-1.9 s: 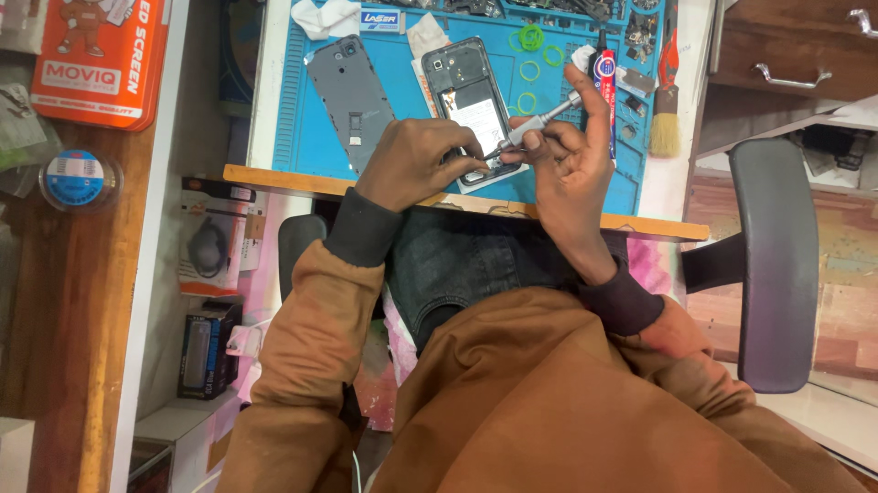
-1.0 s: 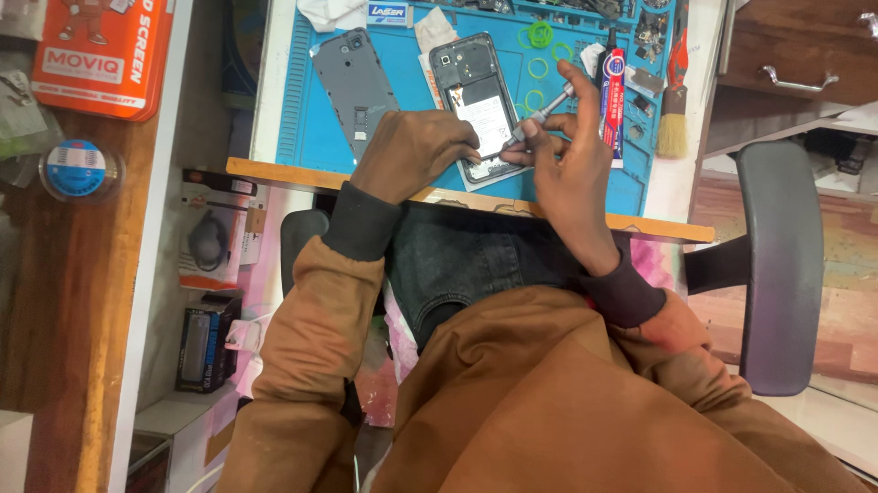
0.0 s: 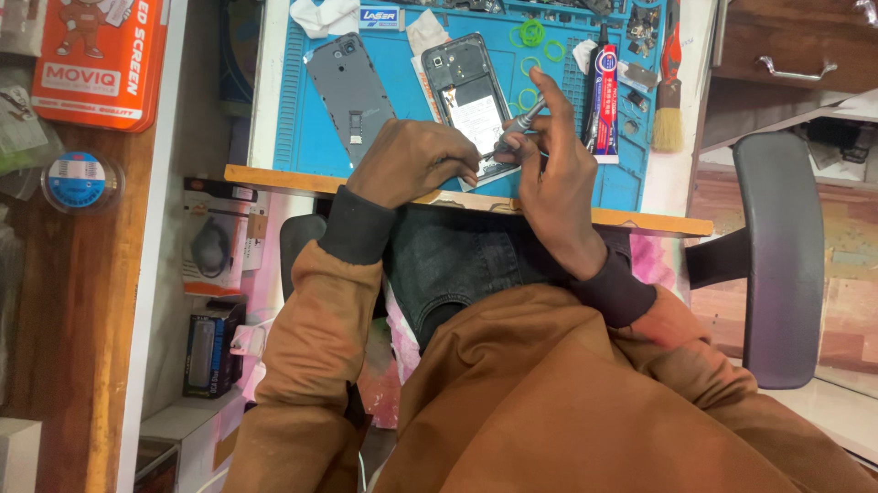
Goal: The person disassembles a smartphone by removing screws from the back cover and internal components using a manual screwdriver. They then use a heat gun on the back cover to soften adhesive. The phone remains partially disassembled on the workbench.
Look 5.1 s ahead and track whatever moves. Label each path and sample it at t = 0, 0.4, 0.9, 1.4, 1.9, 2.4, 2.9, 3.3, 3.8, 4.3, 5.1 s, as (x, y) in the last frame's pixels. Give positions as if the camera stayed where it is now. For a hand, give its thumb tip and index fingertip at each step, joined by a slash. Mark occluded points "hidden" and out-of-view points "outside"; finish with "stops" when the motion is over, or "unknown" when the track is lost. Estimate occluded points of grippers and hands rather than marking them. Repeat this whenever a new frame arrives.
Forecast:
silver precision screwdriver: (519, 127) (518, 129) (513, 132) (499, 141) (500, 139) (499, 141) (499, 148) (498, 161) (493, 163) (488, 163) (509, 134)
left hand: (472, 168)/(472, 166) (473, 172)/(470, 167) (472, 166)/(470, 158) (475, 155)/(467, 150) (475, 152)/(465, 149) (475, 151)/(465, 146) (474, 152)/(462, 147) (472, 152)/(467, 140) (473, 154)/(468, 142) (473, 153)/(470, 140) (479, 161)/(465, 154)
right hand: (521, 130)/(539, 72) (521, 129)/(542, 69) (526, 134)/(532, 76) (526, 147)/(486, 109) (506, 148)/(490, 103) (506, 151)/(491, 109) (519, 153)/(490, 114) (512, 158)/(479, 132) (511, 161)/(476, 131) (506, 163)/(473, 131) (521, 152)/(513, 84)

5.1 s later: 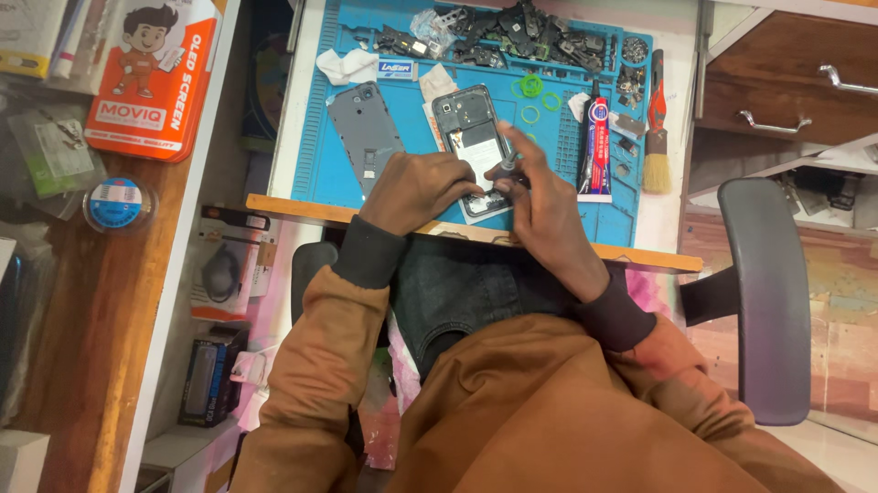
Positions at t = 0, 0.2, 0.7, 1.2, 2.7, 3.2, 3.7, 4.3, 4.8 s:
silver precision screwdriver: (506, 166) (528, 157) (527, 161) (529, 160) (520, 165) stops
left hand: (479, 191)/(466, 183) (484, 192)/(470, 185) (487, 191)/(475, 184) (489, 191)/(474, 182) (471, 180)/(449, 173) (467, 178)/(448, 176) (464, 178)/(447, 177) (460, 177)/(448, 172) (470, 182)/(457, 171)
right hand: (517, 183)/(510, 123) (524, 166)/(564, 105) (519, 170)/(561, 110) (520, 170)/(562, 109) (534, 181)/(529, 122) (515, 175)/(512, 130) (524, 175)/(506, 134) (518, 177)/(505, 133) (515, 178)/(512, 131)

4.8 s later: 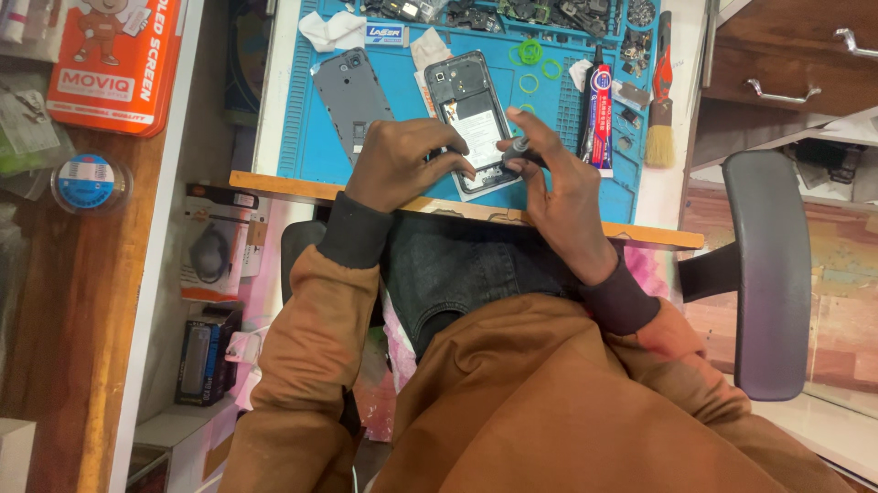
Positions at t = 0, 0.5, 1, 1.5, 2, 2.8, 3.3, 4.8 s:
silver precision screwdriver: (517, 147) (532, 141) (535, 141) (497, 152) (493, 156) (483, 167) (476, 171) (463, 175)
left hand: (471, 162)/(456, 150) (489, 181)/(467, 168) (484, 177)/(467, 162) (452, 149)/(443, 150) (451, 149)/(444, 147) (450, 148)/(443, 146) (450, 149)/(440, 148) (448, 151)/(437, 151)
right hand: (518, 158)/(516, 108) (521, 152)/(578, 93) (526, 153)/(585, 95) (481, 166)/(515, 101) (487, 169)/(507, 107) (489, 174)/(481, 128) (494, 179)/(470, 143) (465, 196)/(436, 173)

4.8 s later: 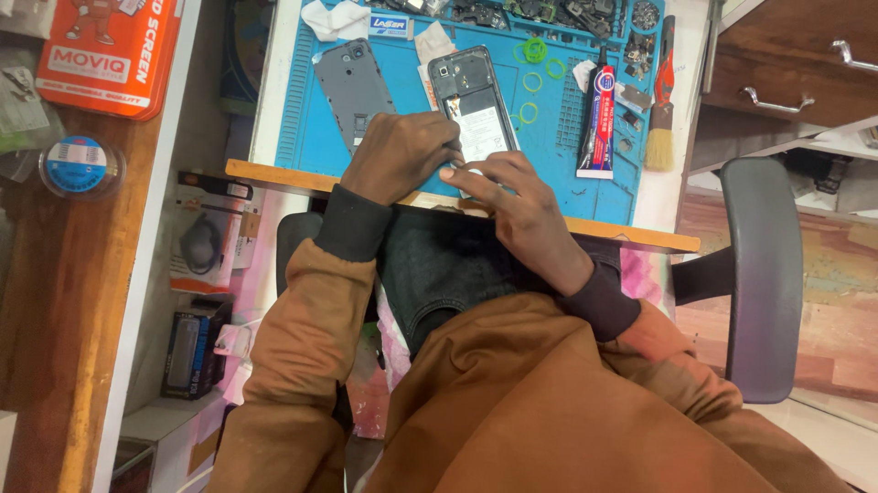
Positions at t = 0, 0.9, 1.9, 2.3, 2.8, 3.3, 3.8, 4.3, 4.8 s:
silver precision screwdriver: (472, 174) (479, 167) (472, 172) (503, 152) (529, 133) (530, 139) (523, 141) (495, 149) (479, 156)
left hand: (455, 149)/(444, 148) (452, 143)/(448, 143) (442, 134)/(443, 137) (460, 161)/(452, 149) (483, 172)/(468, 156) (484, 173)/(468, 157) (483, 178)/(477, 155) (448, 129)/(445, 121) (449, 130)/(445, 123)
right hand: (471, 195)/(445, 170) (480, 187)/(455, 160) (480, 194)/(444, 167) (497, 169)/(511, 112) (515, 145)/(573, 86) (516, 148)/(575, 97) (512, 151)/(565, 96) (501, 159)/(508, 105) (476, 166)/(473, 119)

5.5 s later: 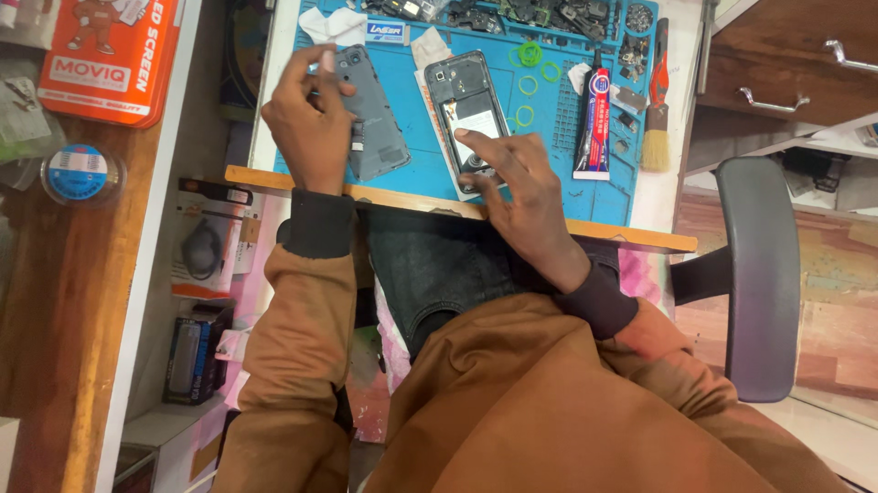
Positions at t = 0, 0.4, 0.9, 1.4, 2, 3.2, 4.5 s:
silver precision screwdriver: (475, 162) (474, 167) (475, 181) (477, 167) (475, 180) (579, 127) (576, 164)
gray phone back cover: (365, 112) (362, 109) (360, 110) (357, 107) (332, 73) (383, 82) (388, 72)
left hand: (331, 55)/(335, 49) (320, 74)/(308, 69) (365, 113)/(310, 58) (357, 84)/(285, 37) (335, 65)/(279, 28) (363, 40)/(403, 42) (320, 40)/(394, 13)
right hand: (478, 173)/(465, 130) (494, 170)/(458, 139) (493, 186)/(453, 150) (482, 173)/(468, 132) (496, 181)/(453, 146) (560, 147)/(585, 77) (69, 403)/outside

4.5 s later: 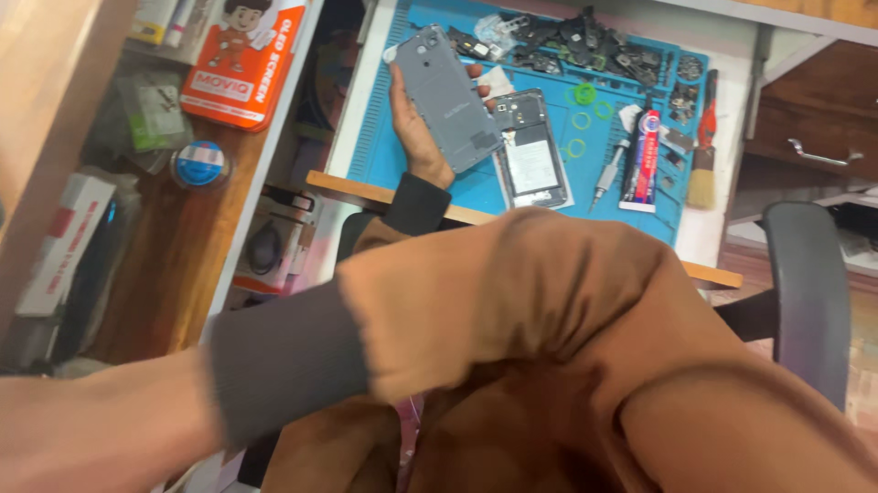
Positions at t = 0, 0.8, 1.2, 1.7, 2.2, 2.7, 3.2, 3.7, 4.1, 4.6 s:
gray phone back cover: (446, 99) (462, 111) (475, 131) (464, 129) (467, 128) (464, 126) (469, 128) (448, 131) (450, 131) (456, 135)
left hand: (391, 71)/(454, 53) (443, 91)/(493, 77) (452, 135)/(506, 79) (431, 125)/(494, 78) (434, 123)/(501, 78) (427, 118)/(501, 77) (443, 109)/(480, 84) (411, 99)/(472, 96) (413, 97)/(479, 103) (417, 94)/(483, 120)
right hand: (171, 339)/(130, 295) (534, 266)/(513, 224) (535, 269)/(517, 221) (533, 262)/(523, 219) (541, 255)/(532, 216) (545, 255)/(539, 213) (546, 255)/(541, 211) (526, 276)/(518, 236) (535, 267)/(525, 232) (540, 264)/(530, 226)

